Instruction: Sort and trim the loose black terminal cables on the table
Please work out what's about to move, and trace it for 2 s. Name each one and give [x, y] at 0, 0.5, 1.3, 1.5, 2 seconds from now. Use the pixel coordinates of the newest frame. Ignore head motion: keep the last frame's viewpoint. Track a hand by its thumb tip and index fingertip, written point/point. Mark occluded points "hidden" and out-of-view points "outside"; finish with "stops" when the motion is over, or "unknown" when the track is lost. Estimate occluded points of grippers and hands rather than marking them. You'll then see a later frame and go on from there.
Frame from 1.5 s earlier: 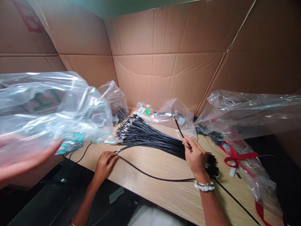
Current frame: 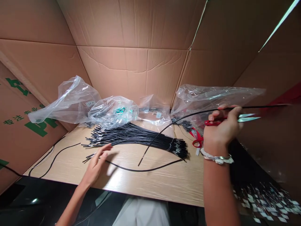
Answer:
single black terminal cable: [202, 112] [167, 123] [138, 136] [131, 142] [128, 145]
red-handled thread snips: [233, 120] [189, 133] [168, 139] [161, 136] [155, 139]
left hand: [107, 153]/[111, 146] [127, 136]/[129, 136] unknown
right hand: [237, 106]/[232, 108] [196, 122]/[190, 127] [167, 126]/[165, 132] [156, 130]/[156, 134] [148, 137]/[150, 141]

